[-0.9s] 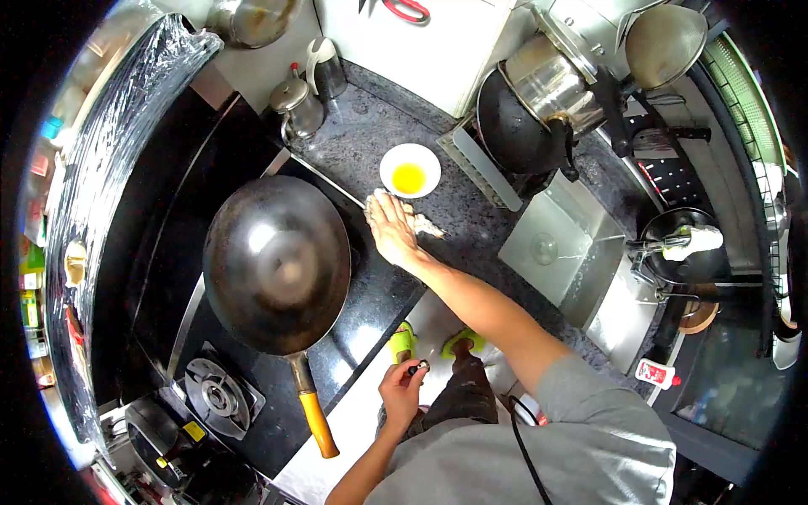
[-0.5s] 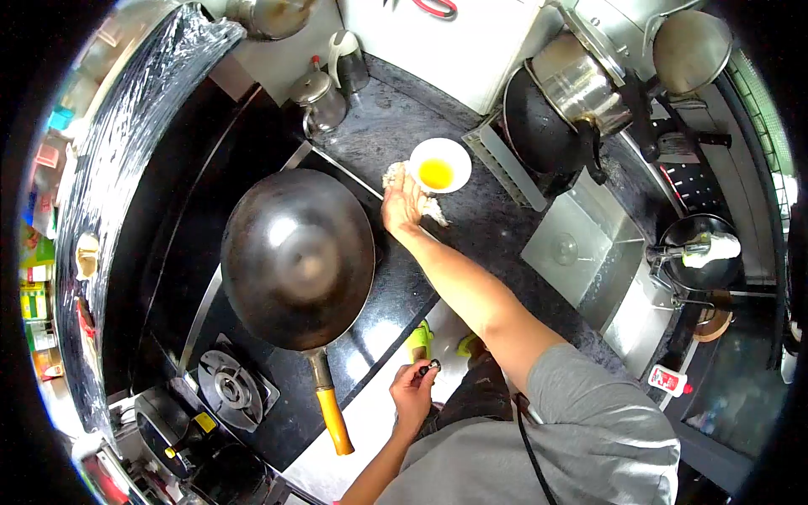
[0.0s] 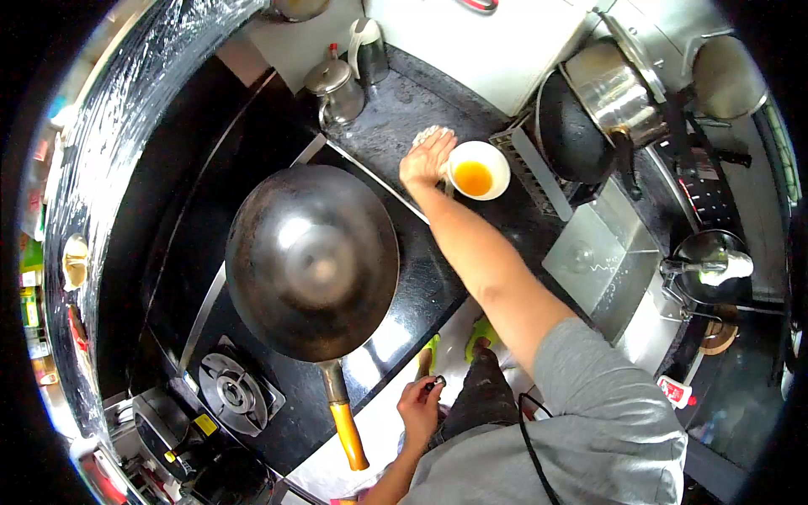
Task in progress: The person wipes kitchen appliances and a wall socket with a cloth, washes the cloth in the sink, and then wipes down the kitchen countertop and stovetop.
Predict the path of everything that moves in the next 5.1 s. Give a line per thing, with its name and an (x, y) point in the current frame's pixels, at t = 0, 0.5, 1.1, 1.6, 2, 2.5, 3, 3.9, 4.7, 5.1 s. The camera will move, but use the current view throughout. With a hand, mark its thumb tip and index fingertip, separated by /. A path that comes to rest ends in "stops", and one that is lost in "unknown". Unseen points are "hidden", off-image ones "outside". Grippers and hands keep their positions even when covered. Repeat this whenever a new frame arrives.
off-white wiping cloth: (433, 136) (426, 114) (403, 169) (474, 252) (428, 310) (417, 249) (422, 207) (343, 150) (442, 256) (375, 376)
small black cap-like piece: (433, 384) (430, 381) (447, 390) (458, 376) (516, 248) (528, 252) hidden hidden hidden hidden
left hand: (440, 385)/(433, 378) (440, 381)/(433, 377) (457, 388)/(449, 383) (467, 371)/(460, 364) (518, 249)/(512, 239) (533, 297)/(525, 273) (404, 463)/(400, 458) (388, 471)/(383, 468) (360, 449)/(359, 446) (382, 460)/(378, 454)
right hand: (419, 144)/(444, 129) (393, 105)/(403, 87) (369, 189)/(358, 171) (451, 273)/(435, 257) (403, 340)/(393, 314) (419, 265)/(417, 246) (381, 222)/(366, 201) (319, 162)/(320, 153) (415, 271)/(413, 252) (354, 384)/(339, 376)

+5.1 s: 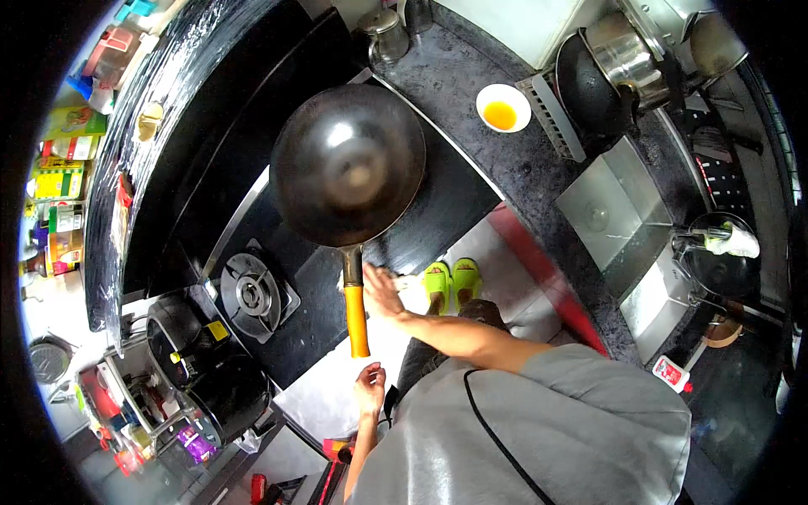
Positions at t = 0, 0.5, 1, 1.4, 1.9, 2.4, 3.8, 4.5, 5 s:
off-white wiping cloth: (389, 283) (425, 222) (461, 194) (386, 213) (303, 238) (291, 215) (237, 237) (277, 276) (281, 330)
left hand: (381, 372)/(378, 366) (388, 373)/(384, 367) (353, 387)/(350, 381) (337, 392)/(335, 387) (325, 405)/(324, 400) (343, 408)/(343, 404) (363, 430)/(361, 421) (341, 414)/(343, 406) (343, 409)/(343, 405)
right hand: (368, 288)/(356, 278) (433, 222)/(428, 214) (445, 187)/(455, 161) (355, 267)/(369, 240) (294, 242)/(310, 226) (279, 221)/(295, 207) (234, 244)/(230, 244) (290, 294)/(279, 285) (290, 350)/(282, 338)

